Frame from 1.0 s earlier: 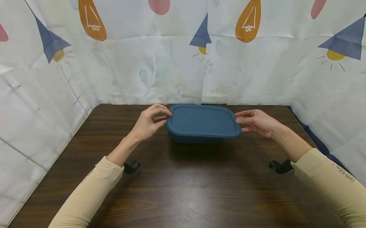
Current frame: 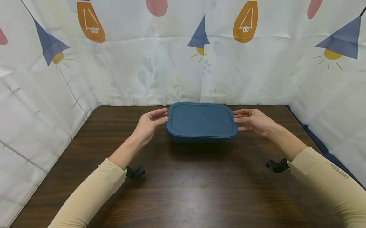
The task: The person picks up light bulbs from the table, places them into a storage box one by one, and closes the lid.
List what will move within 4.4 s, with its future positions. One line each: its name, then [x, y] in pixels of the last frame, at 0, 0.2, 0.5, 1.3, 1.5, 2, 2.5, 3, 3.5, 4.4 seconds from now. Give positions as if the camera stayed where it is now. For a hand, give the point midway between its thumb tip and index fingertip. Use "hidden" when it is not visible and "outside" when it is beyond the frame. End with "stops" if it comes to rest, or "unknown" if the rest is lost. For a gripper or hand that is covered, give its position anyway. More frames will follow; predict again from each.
right hand: [231, 116] [231, 115] [230, 114] [226, 114] [225, 113] [224, 115] [222, 117] [221, 117] stops

